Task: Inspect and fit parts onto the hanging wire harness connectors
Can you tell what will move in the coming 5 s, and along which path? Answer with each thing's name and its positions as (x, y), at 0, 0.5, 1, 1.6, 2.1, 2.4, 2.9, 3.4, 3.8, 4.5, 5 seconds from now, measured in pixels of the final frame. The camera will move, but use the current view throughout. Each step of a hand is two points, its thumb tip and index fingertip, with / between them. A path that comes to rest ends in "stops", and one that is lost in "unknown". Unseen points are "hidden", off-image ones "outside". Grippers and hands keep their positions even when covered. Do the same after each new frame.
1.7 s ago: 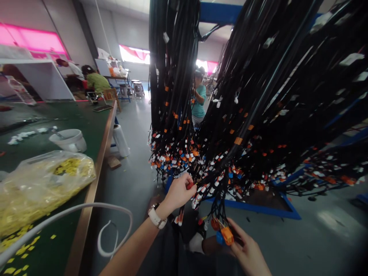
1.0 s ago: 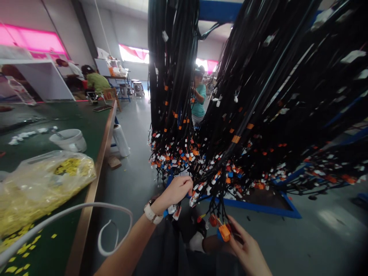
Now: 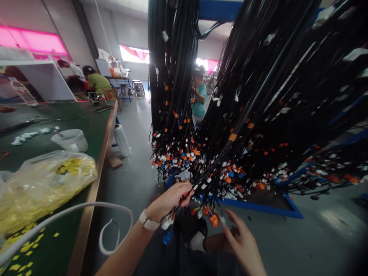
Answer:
black wire harness with coloured connectors: (198, 193) (196, 192) (194, 191) (191, 192) (193, 196) (193, 195) (192, 193) (193, 193) (198, 193) (202, 198) (204, 197)
left hand: (192, 187)/(189, 199) (194, 190)/(190, 203) (192, 188)/(188, 201) (189, 185)/(185, 199) (189, 187)/(185, 199) (191, 186)/(185, 199) (189, 186)/(185, 199) (189, 186)/(186, 198) (191, 186)/(189, 199) (201, 192)/(203, 193) (201, 192)/(201, 188)
right hand: (225, 224)/(225, 212) (196, 197)/(197, 186) (191, 191)/(189, 189) (187, 198)/(186, 196) (191, 202)/(187, 196) (188, 203)/(188, 190) (184, 201)/(189, 187) unknown

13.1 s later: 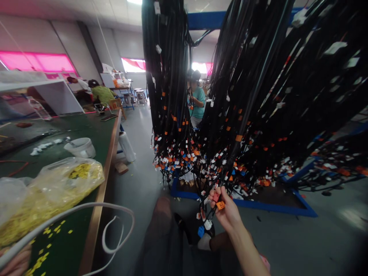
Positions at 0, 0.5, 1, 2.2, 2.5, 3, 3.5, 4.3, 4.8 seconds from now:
black wire harness with coloured connectors: (216, 199) (216, 199) (213, 200) (208, 195) stops
handful of small yellow clips: hidden hidden (199, 261) (182, 199) (183, 200) (184, 203) (186, 206) hidden hidden
right hand: (222, 186)/(219, 193) (222, 187)/(219, 194) (213, 195)/(209, 192) (201, 197)/(200, 192) (204, 198)/(202, 193) (204, 198)/(203, 192) (205, 199)/(205, 198) stops

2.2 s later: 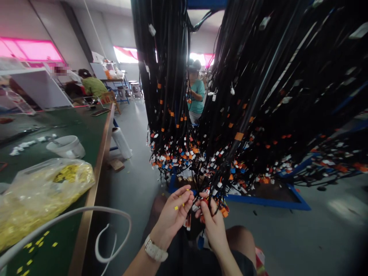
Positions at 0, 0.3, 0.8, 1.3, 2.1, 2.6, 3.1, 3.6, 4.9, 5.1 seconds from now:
handful of small yellow clips: (181, 205) (182, 206) (183, 210) (186, 214) hidden hidden (188, 213) hidden hidden hidden
left hand: (189, 193)/(189, 186) (190, 195)/(191, 191) (192, 196)/(193, 193) (197, 199)/(197, 195) (201, 203)/(200, 202) (199, 201)/(199, 201) (200, 203)/(198, 205) (201, 203)/(200, 202) stops
right hand: (202, 202)/(200, 195) (206, 203)/(203, 197) (205, 203)/(204, 196) (206, 205)/(206, 203) (203, 206)/(205, 204) (205, 206)/(204, 202) (214, 197)/(213, 200) (212, 196)/(208, 194) (210, 192)/(211, 206) (207, 192)/(208, 206)

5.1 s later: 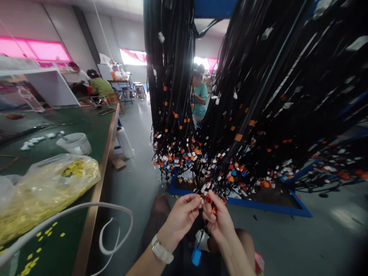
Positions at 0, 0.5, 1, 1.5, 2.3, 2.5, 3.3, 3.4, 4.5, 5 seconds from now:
left hand: (202, 199)/(200, 198) (203, 202)/(201, 201) (206, 203)/(205, 205) (203, 198)/(202, 202) (202, 198)/(202, 203) (203, 198)/(203, 203) (205, 201)/(209, 201) (206, 201)/(210, 203) (193, 192)/(194, 196) (189, 201)/(187, 190)
right hand: (209, 191)/(209, 204) (210, 190)/(208, 203) (208, 192)/(207, 204) (206, 191)/(205, 204) (205, 192)/(205, 203) (205, 192)/(205, 203) (206, 195)/(201, 194) (206, 194)/(201, 195) (202, 199)/(198, 202) (209, 201)/(206, 195)

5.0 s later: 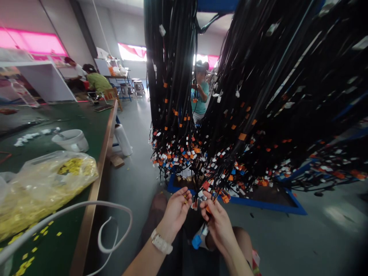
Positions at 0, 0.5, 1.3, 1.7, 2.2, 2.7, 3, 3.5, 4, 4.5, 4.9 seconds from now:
black wire harness with coloured connectors: (209, 197) (216, 199) (213, 200) (211, 200) (211, 201) (212, 203) stops
left hand: (189, 200)/(186, 189) (189, 189)/(195, 190) (196, 195)/(196, 193) (199, 197)/(201, 196) (202, 199)/(203, 198) (205, 205)/(205, 204) (206, 205)/(204, 205) (209, 212)/(209, 213) (205, 208)/(206, 209) stops
right hand: (209, 200)/(206, 195) (225, 201)/(217, 200) (210, 204)/(210, 203) (206, 208)/(207, 203) (208, 211)/(208, 201) (204, 212)/(208, 211) (203, 212)/(208, 212) (205, 213)/(209, 213) (204, 211)/(209, 215) (206, 213)/(206, 199) (206, 214)/(206, 200)

